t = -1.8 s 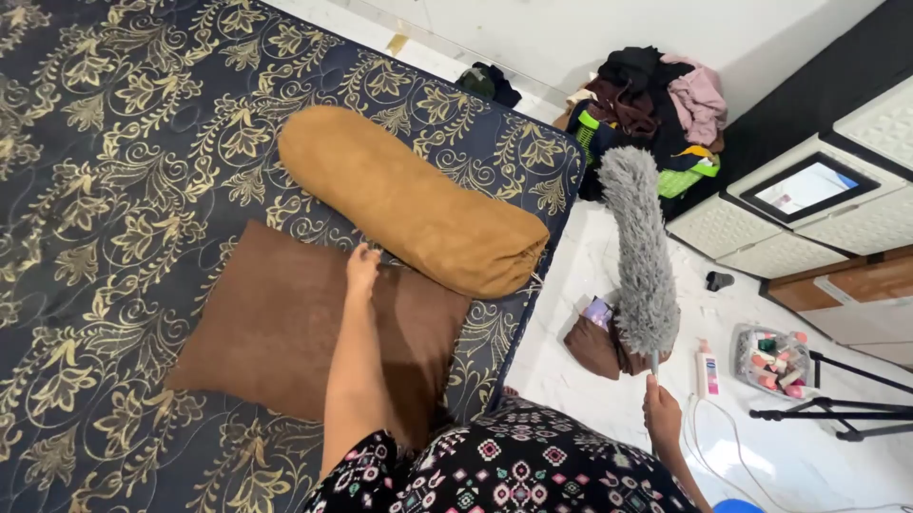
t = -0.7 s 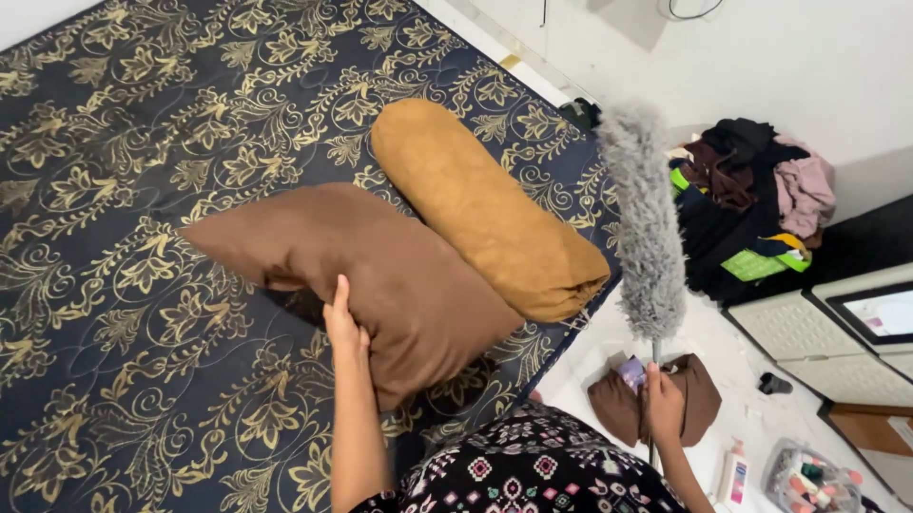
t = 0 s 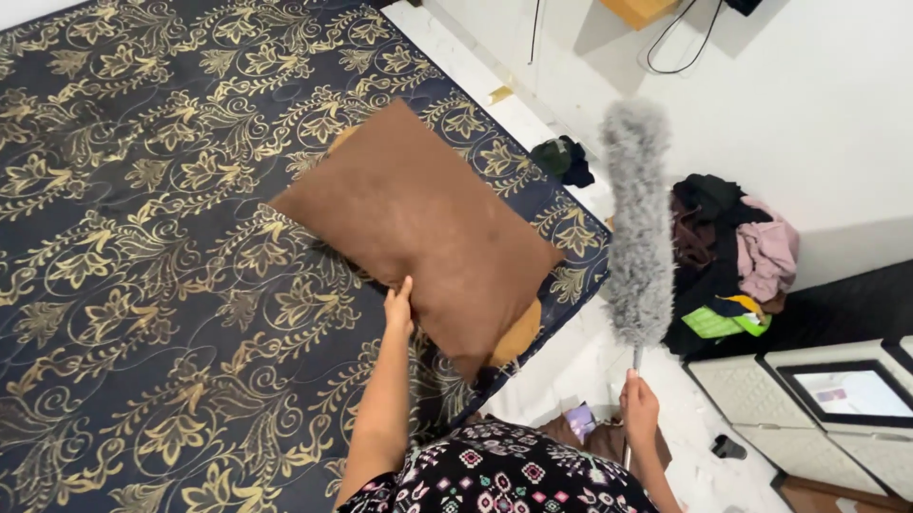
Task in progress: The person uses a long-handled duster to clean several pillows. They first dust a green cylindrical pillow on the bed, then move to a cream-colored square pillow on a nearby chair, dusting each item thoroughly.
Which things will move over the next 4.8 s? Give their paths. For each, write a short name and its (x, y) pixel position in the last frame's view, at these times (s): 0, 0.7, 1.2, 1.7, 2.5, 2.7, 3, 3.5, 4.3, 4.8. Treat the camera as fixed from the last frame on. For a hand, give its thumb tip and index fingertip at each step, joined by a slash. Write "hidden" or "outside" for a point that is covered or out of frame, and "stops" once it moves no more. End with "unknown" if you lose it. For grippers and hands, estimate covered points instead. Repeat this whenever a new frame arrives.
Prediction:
gray fluffy long-handled duster: (639, 242) (452, 216) (258, 312) outside (177, 479) (185, 411) (225, 338) (440, 225) (662, 357) (617, 323)
brown rectangular pillow: (421, 231) (402, 254) stops
green bolster pillow: hidden hidden outside outside outside outside outside (113, 426) outside (429, 470)
left hand: (410, 277)/(404, 277) (399, 324)/(381, 322) outside outside outside outside outside outside outside/(488, 505) (502, 473)/(494, 458)
right hand: (632, 371)/(627, 401) (539, 321)/(548, 344) (410, 353)/(437, 360) (327, 494)/(365, 481) (350, 436)/(383, 429) (362, 403)/(393, 402) (387, 371)/(419, 376) (482, 403)/(486, 429) outside (544, 491)/outside

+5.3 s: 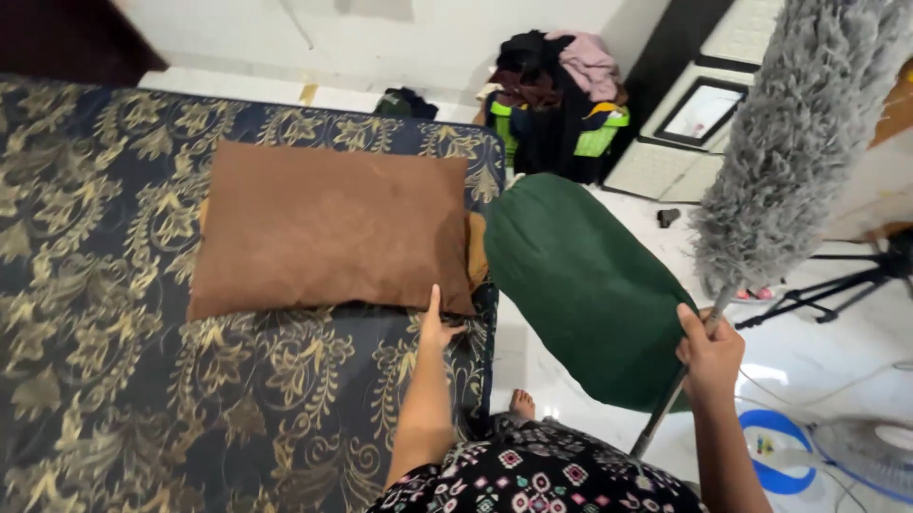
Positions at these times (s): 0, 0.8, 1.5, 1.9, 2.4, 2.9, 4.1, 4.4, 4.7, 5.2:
gray fluffy long-handled duster: (787, 150) (825, 156) (588, 104) (492, 65) (505, 176) (405, 274) (523, 175) (420, 209) (478, 250) (560, 229)
brown rectangular pillow: (337, 231) (266, 268) (236, 356) stops
mustard bolster pillow: (475, 245) (322, 405) (308, 469) stops
green bolster pillow: (592, 292) (617, 293) (480, 276) (369, 252) (398, 317) (442, 223) (396, 239) (456, 307) (445, 290) (447, 280)
left hand: (435, 281)/(432, 303) (258, 377)/(243, 375) (394, 275)/(351, 253) (298, 315)/(253, 305) (336, 359)/(296, 385) (385, 281)/(342, 289) (380, 234)/(321, 261) (407, 232)/(370, 243) (386, 247)/(356, 248) (384, 245)/(372, 256)
right hand: (684, 305)/(691, 327) (697, 310)/(718, 339) (579, 260)/(597, 279) (499, 173)/(511, 180) (575, 314)/(579, 333) (548, 357)/(554, 372) (600, 314)/(599, 339) (577, 322)/(584, 336) (593, 331)/(596, 332) (630, 327)/(628, 338)

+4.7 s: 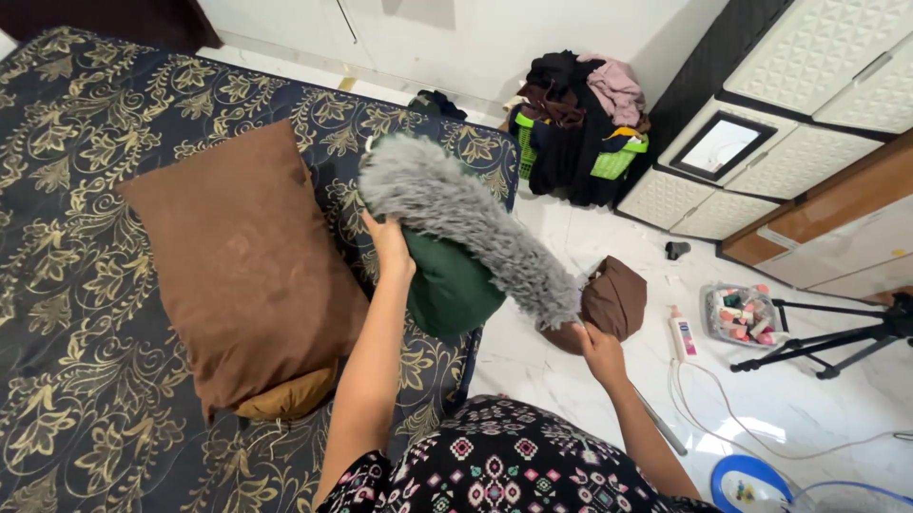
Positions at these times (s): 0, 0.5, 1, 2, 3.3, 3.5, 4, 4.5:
gray fluffy long-handled duster: (478, 235) (559, 228) (471, 259) (479, 266) (517, 221) (511, 213) (397, 273) (449, 275)
green bolster pillow: (439, 264) (442, 254) (448, 287) (462, 286) (444, 286) (414, 251) (423, 222) (422, 235)
left hand: (390, 211)/(362, 209) (388, 208)/(377, 221) (413, 224)/(396, 225) (445, 258)/(408, 241) (410, 227)/(384, 214) (341, 205)/(316, 212) (332, 272)/(309, 291) (329, 275)/(303, 290)
right hand: (575, 326)/(579, 330) (612, 329)/(610, 341) (562, 341)/(563, 344) (589, 336)/(603, 349) (594, 328)/(602, 352) (588, 325)/(596, 348) (533, 352)/(547, 362) (566, 336)/(575, 351)

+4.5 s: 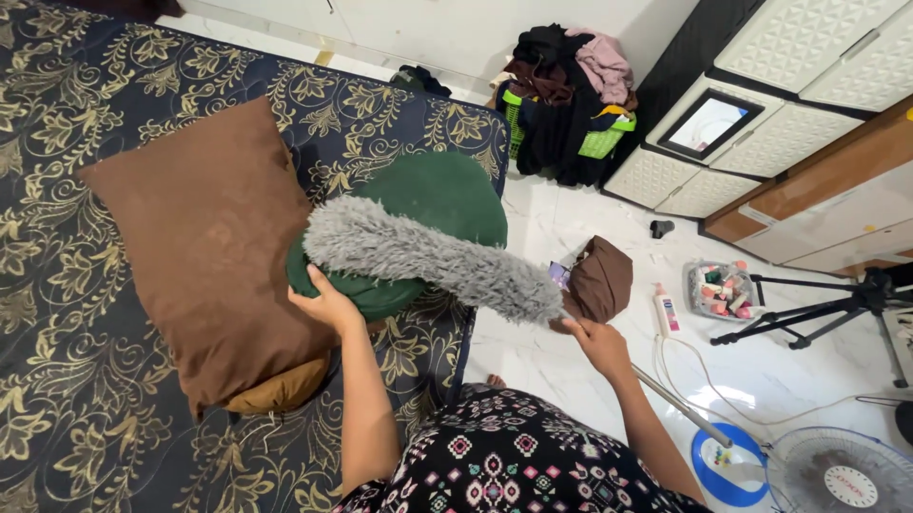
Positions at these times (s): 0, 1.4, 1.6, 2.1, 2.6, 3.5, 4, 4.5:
gray fluffy long-handled duster: (442, 262) (482, 237) (547, 227) (542, 216) (552, 211) (433, 264) (549, 200) (569, 203)
green bolster pillow: (414, 221) (348, 298) (360, 309) (411, 341) (410, 293) (411, 310) (414, 294) (418, 289)
left hand: (318, 266)/(290, 281) (231, 334)/(214, 354) (233, 355)/(218, 370) (462, 372)/(449, 315) (380, 271)/(372, 258) (379, 286)/(374, 284) (379, 278)/(362, 269) (414, 270)/(385, 245)
right hand: (563, 321)/(571, 335) (569, 304)/(576, 318) (604, 304)/(612, 324) (596, 313)/(593, 330) (604, 319)/(605, 347) (526, 321)/(535, 336) (569, 291)/(568, 304) (598, 327)/(589, 320)

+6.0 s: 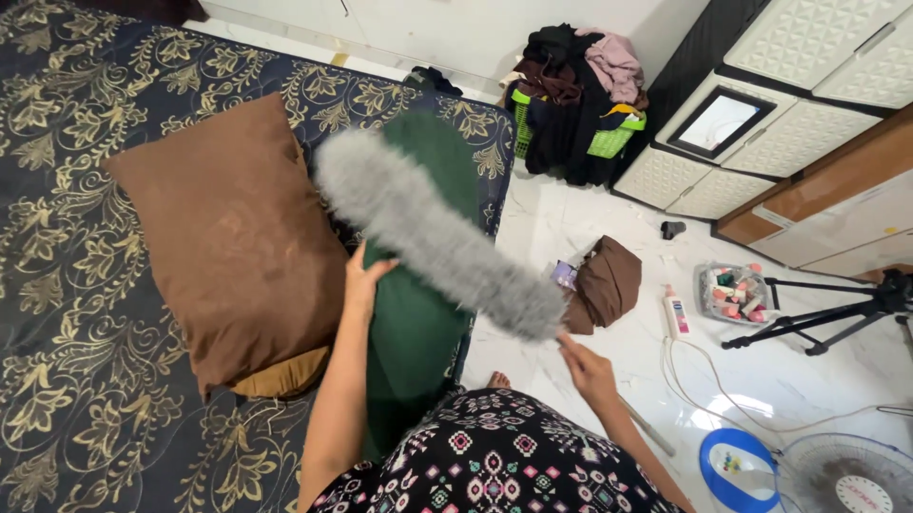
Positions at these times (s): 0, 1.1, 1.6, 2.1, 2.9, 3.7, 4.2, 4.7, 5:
gray fluffy long-handled duster: (442, 242) (549, 132) (532, 137) (443, 184) (395, 272) (429, 275) (538, 252) (587, 184) (564, 191)
green bolster pillow: (421, 285) (371, 164) (402, 166) (433, 253) (404, 262) (418, 248) (414, 253) (344, 37) (382, 189)
left hand: (406, 265)/(387, 232) (300, 206)/(280, 183) (380, 240)/(373, 215) (404, 216)/(382, 223) (354, 273)/(354, 282) (380, 237)/(379, 260) (359, 237)/(368, 250) (275, 68)/(305, 41) (332, 184)/(346, 171)
right hand: (562, 353)/(558, 335) (590, 284)/(597, 261) (583, 288)/(587, 267) (519, 305)/(515, 285) (517, 341)/(513, 322) (540, 345)/(536, 326) (583, 326)/(581, 311) (619, 307)/(624, 289) (601, 308)/(602, 293)

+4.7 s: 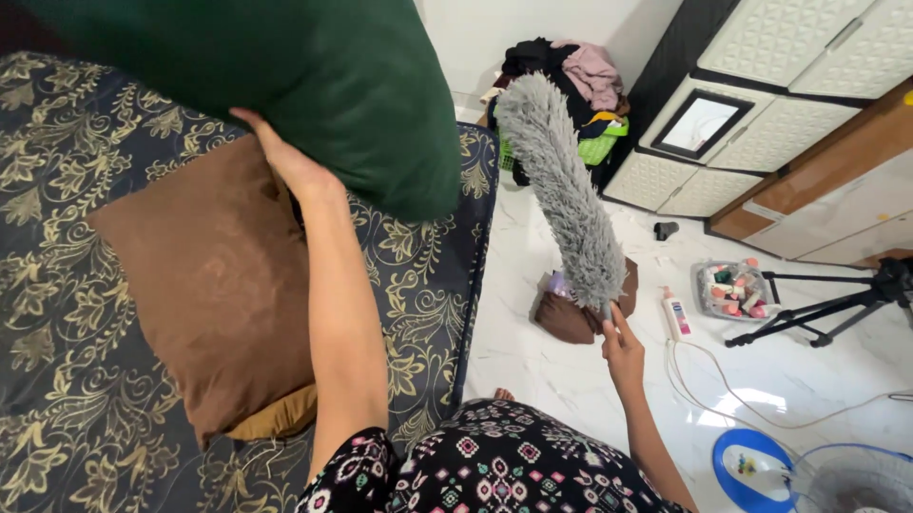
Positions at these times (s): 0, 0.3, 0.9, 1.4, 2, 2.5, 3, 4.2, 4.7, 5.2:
gray fluffy long-handled duster: (568, 202) (546, 211) (474, 269) (472, 272) (463, 262) (421, 222) (489, 207) (404, 338) (479, 279) (469, 323)
green bolster pillow: (314, 78) (365, 221) (386, 279) (392, 283) (391, 279) (386, 289) (406, 288) (408, 260) (397, 276) (406, 262)
left hand: (239, 123)/(270, 92) (309, 227)/(323, 211) (391, 388)/(391, 387) (357, 410)/(301, 386) (371, 362)/(324, 343) (362, 371)/(302, 342) (338, 399)/(337, 421) (342, 359)/(361, 350) (331, 334)/(335, 350) (363, 340)/(343, 345)
right hand: (610, 323)/(614, 304) (592, 326)/(593, 310) (537, 353)/(537, 344) (533, 356)/(532, 348) (536, 363)/(546, 391) (533, 345)/(539, 367) (551, 347)/(550, 369) (526, 381)/(540, 385) (579, 365)/(581, 376) (573, 375)/(584, 380)

